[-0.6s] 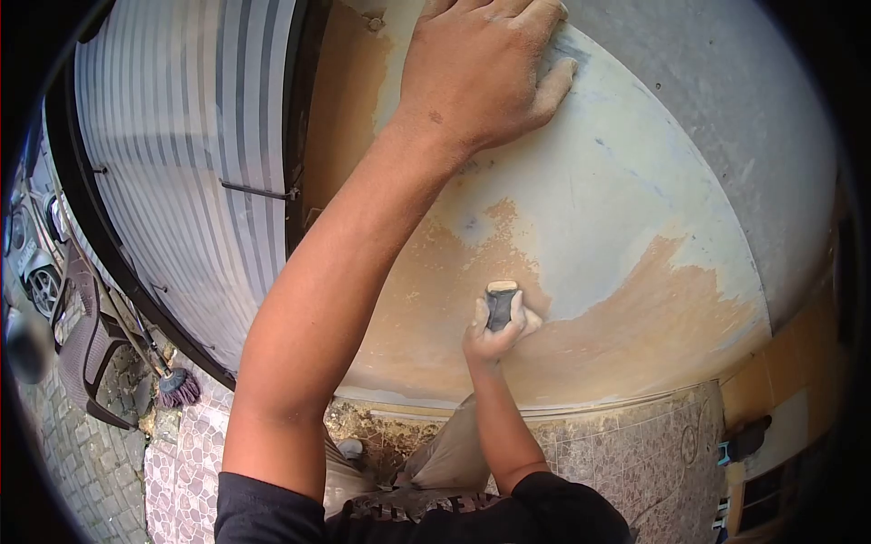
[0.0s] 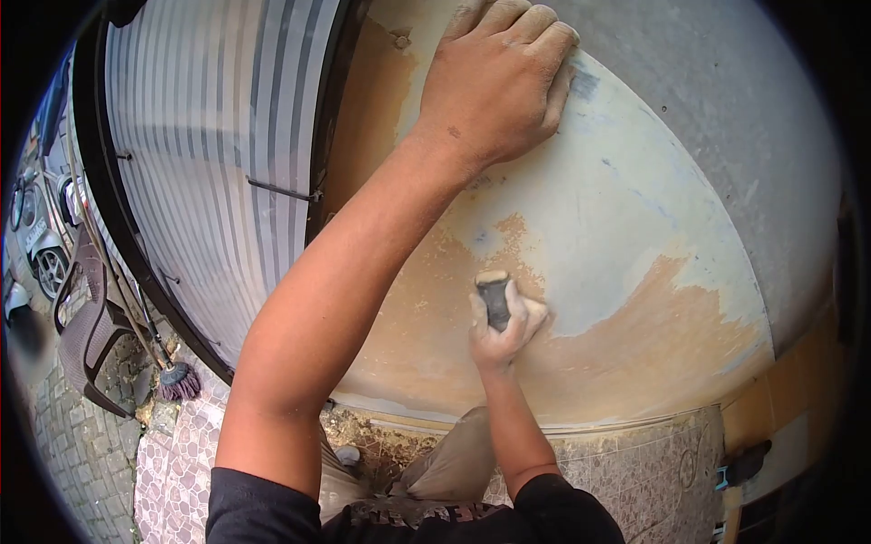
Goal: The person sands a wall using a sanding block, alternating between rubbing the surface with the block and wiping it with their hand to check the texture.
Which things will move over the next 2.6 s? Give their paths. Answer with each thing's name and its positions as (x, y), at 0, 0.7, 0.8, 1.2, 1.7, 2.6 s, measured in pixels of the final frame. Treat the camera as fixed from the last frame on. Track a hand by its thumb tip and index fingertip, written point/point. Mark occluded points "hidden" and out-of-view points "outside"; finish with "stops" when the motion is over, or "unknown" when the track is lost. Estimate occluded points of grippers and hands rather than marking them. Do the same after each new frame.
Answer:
sanding block with dark sandpaper: (494, 301) (575, 171) (529, 238) (564, 195) (578, 243) (556, 240)
left hand: (569, 61)/(565, 37) (573, 58)/(571, 36) (572, 59)/(570, 36) (577, 72)/(572, 38) (569, 78)/(564, 37) (569, 76)/(563, 38)
right hand: (479, 289)/(517, 276) (538, 177)/(589, 162) (504, 231)/(549, 218) (524, 201)/(577, 190) (542, 239)/(586, 238) (516, 235)/(562, 226)

